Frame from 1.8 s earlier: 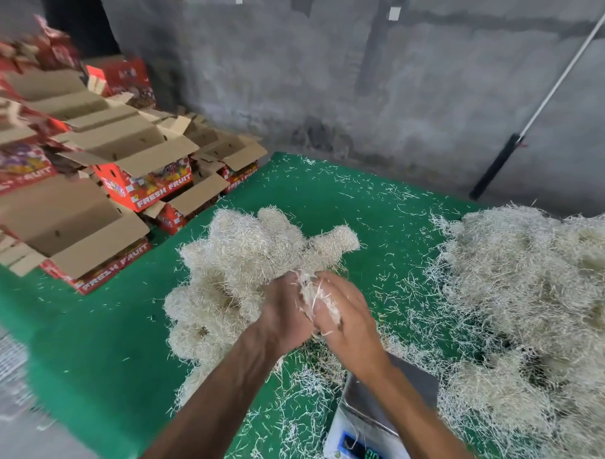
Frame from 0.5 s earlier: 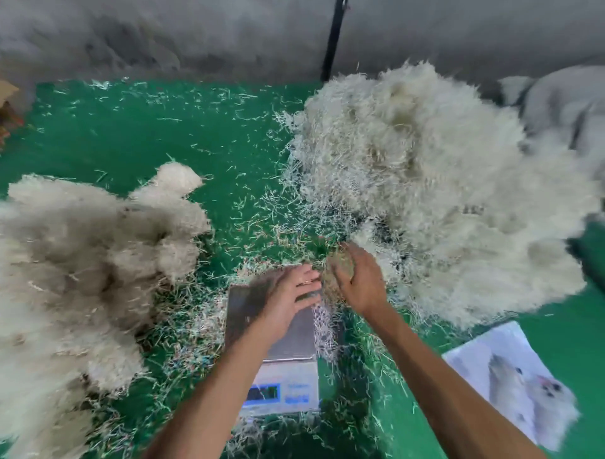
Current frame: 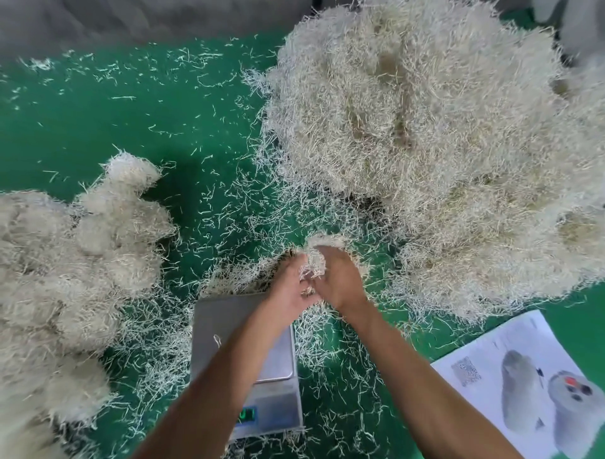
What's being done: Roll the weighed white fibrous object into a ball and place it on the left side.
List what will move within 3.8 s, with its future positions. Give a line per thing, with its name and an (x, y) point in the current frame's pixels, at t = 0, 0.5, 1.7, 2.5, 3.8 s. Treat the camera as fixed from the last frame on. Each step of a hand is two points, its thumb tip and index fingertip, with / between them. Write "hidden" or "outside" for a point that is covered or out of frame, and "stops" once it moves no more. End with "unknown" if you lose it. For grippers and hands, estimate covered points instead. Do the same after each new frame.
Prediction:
white fiber clump: (317, 261) (211, 295) (229, 357) (229, 357) (111, 320)
left hand: (309, 257)/(309, 258) (186, 277)/(212, 267) (166, 379)/(177, 376) (173, 388)/(185, 383) (106, 298)/(135, 300)
right hand: (315, 275)/(316, 245) (195, 306)/(209, 260) (256, 333)/(272, 305) (258, 354)/(292, 306) (240, 230)/(252, 232)

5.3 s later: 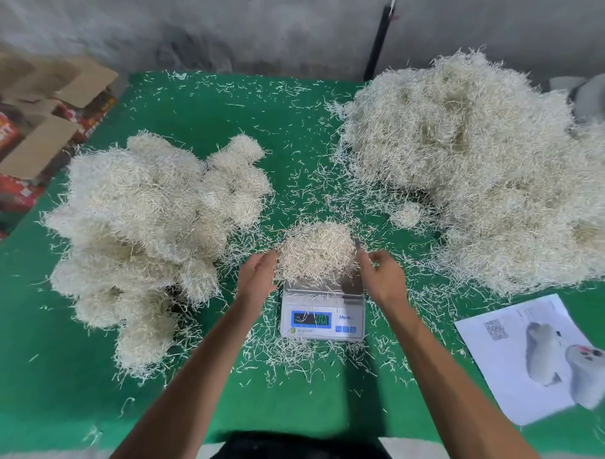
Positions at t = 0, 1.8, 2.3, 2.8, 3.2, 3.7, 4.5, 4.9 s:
white fiber clump: (318, 253) (275, 188) (256, 182) (234, 176) (231, 213) (198, 185) hidden hidden
left hand: (274, 253)/(276, 255) (261, 176)/(287, 184) unknown
right hand: (361, 248)/(370, 253) (265, 189)/(274, 171) unknown

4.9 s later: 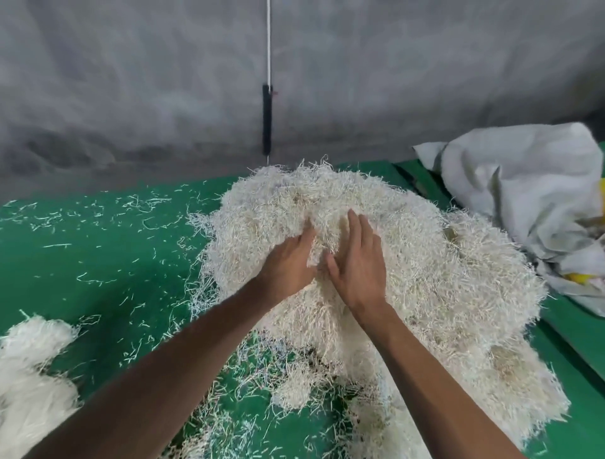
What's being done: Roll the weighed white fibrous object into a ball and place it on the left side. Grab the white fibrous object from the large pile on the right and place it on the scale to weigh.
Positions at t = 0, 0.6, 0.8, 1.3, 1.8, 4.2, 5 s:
white fiber clump: (324, 238) (230, 212) (112, 390) outside outside outside outside
left hand: (317, 268)/(310, 219) (198, 281)/(200, 258) outside/(59, 362) outside outside outside outside
right hand: (325, 249)/(355, 213) (206, 235)/(252, 186) (149, 385)/(158, 383) outside outside outside outside

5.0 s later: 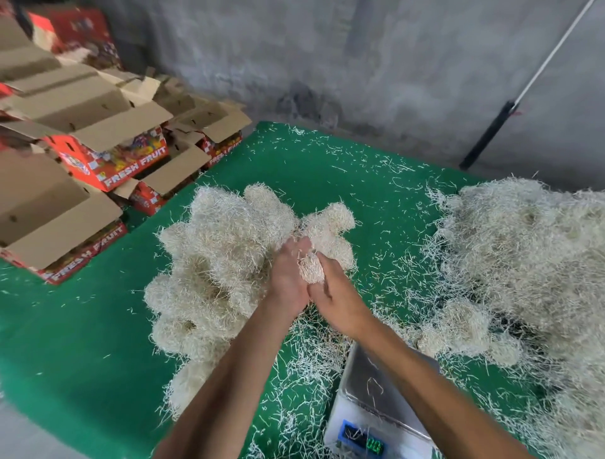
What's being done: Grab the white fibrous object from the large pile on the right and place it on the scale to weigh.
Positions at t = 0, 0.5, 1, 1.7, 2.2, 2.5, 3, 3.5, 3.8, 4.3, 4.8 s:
white fiber clump: (311, 268) (300, 230) hidden hidden hidden hidden hidden hidden hidden hidden hidden
white fiber clump: (459, 327) (459, 327) (457, 318) (450, 315) (405, 295) (402, 301) (389, 362) (393, 364) (393, 364) (386, 357) (385, 317)
left hand: (292, 244)/(315, 239) (298, 249)/(305, 247) (444, 295)/(442, 287) (468, 302)/(470, 313) (410, 279)/(400, 284) (370, 285)/(370, 297) (353, 343)/(348, 354) (351, 346)/(348, 356) (349, 347)/(345, 361) (376, 342)/(370, 343) (395, 293)/(350, 281)
right hand: (307, 280)/(313, 249) (319, 237)/(338, 215) (458, 312)/(482, 304) (457, 312)/(450, 314) (440, 270)/(417, 271) (404, 300)/(414, 288) (428, 350)/(434, 334) (435, 355)/(443, 340) (434, 356)/(443, 340) (403, 354)/(410, 347) (422, 299)/(415, 305)

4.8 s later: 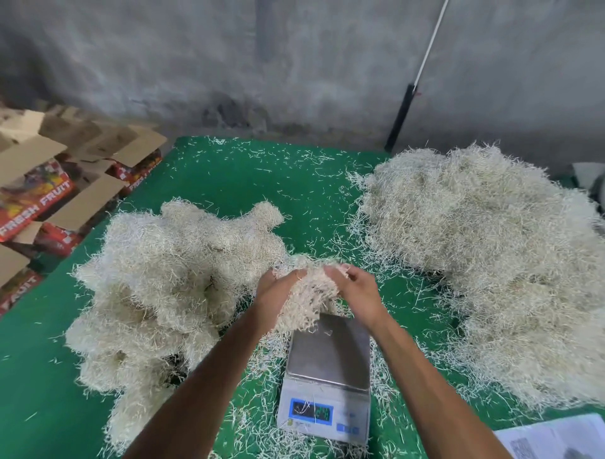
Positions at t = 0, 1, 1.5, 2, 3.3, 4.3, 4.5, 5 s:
white fiber clump: (304, 293) hidden hidden (306, 301) (318, 337) (309, 335) (310, 299) (327, 265)
small white fiber tuft: hidden (341, 297) (364, 311) (409, 283) stops
right hand: (326, 268)/(325, 276) (353, 267)/(345, 283) (383, 298)/(381, 301) (391, 285)/(387, 287) (354, 335)/(359, 326) (323, 320)/(324, 323) (320, 281)/(305, 285) (318, 257)/(317, 246)

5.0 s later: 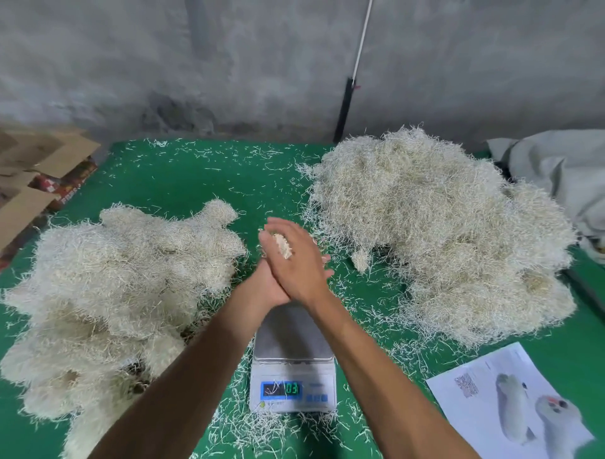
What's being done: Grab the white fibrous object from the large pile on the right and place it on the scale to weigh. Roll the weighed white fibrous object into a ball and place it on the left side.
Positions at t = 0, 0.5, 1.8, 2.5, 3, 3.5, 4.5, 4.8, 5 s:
white fiber clump: (282, 251) (250, 264) (183, 207) stops
white fiber clump: hidden hidden hidden (391, 214) (352, 209) (273, 238) (294, 255) (311, 259) (320, 254)
left hand: (290, 231)/(305, 233) (236, 255)/(252, 248) (295, 249)/(297, 253) (389, 207)/(387, 207) (347, 206)/(359, 211) (235, 226)/(243, 239) (233, 259)/(243, 262) (257, 299)/(240, 308) (270, 309)/(240, 304)
right hand: (265, 238)/(264, 229) (239, 262)/(241, 242) (318, 241)/(326, 234) (393, 219)/(401, 199) (355, 213)/(354, 200) (298, 219)/(280, 228) (356, 237)/(358, 238) (374, 216)/(372, 220) (380, 202)/(380, 212)

